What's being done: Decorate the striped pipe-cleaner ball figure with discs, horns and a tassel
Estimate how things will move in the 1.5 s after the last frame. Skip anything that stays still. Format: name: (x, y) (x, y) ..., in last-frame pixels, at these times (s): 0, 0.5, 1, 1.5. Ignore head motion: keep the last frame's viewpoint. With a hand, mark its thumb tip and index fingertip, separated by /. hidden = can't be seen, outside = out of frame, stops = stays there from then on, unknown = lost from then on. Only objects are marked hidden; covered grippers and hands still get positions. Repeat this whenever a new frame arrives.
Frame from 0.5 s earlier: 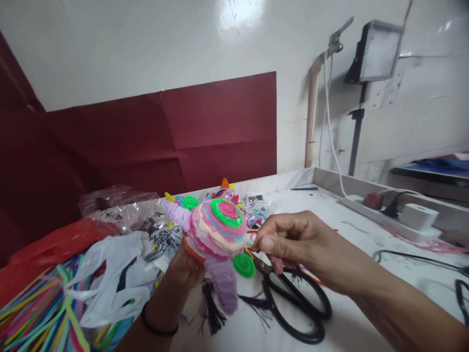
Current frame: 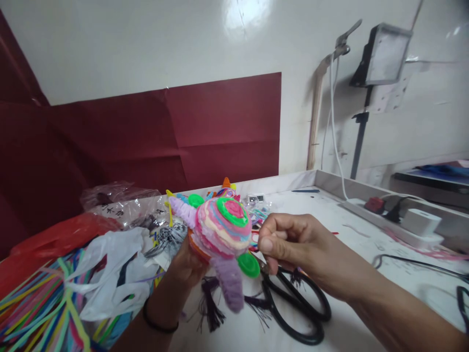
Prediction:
right hand: (255, 245)/(263, 254) (245, 253)/(259, 260) (242, 260)/(256, 260) (241, 263)/(259, 258)

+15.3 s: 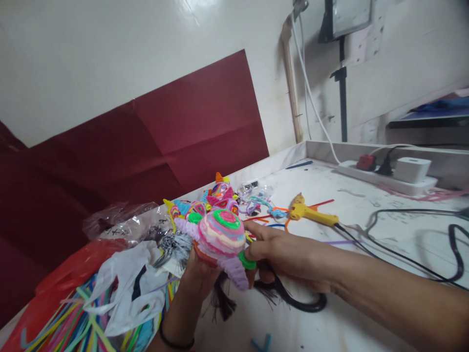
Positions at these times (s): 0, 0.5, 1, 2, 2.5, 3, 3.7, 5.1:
right hand: (245, 263)/(223, 239) (246, 260)/(224, 239) (236, 254)/(226, 240) (229, 220)/(223, 255) (231, 218)/(222, 245) (232, 217)/(219, 247) (233, 218)/(236, 255) (253, 263)/(248, 244)

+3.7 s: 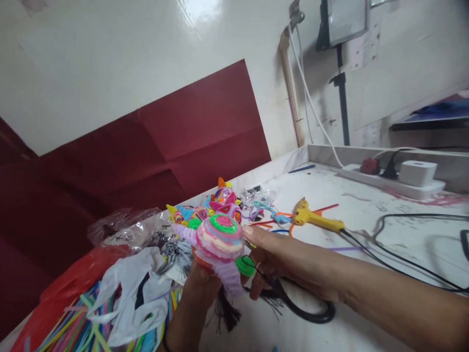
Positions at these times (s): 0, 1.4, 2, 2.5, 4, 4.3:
striped pipe-cleaner ball figure: (220, 242) (229, 241) (234, 242) (238, 244) (244, 246) (244, 246)
left hand: (204, 270)/(209, 239) (216, 266)/(224, 233) (221, 251)/(223, 230) (225, 247)/(228, 233) (239, 250)/(235, 233) (238, 251)/(237, 235)
right hand: (237, 224)/(241, 262) (257, 270)/(252, 251) (259, 262)/(257, 237) (262, 242)/(261, 234) (262, 240)/(268, 244) (263, 244)/(264, 240)

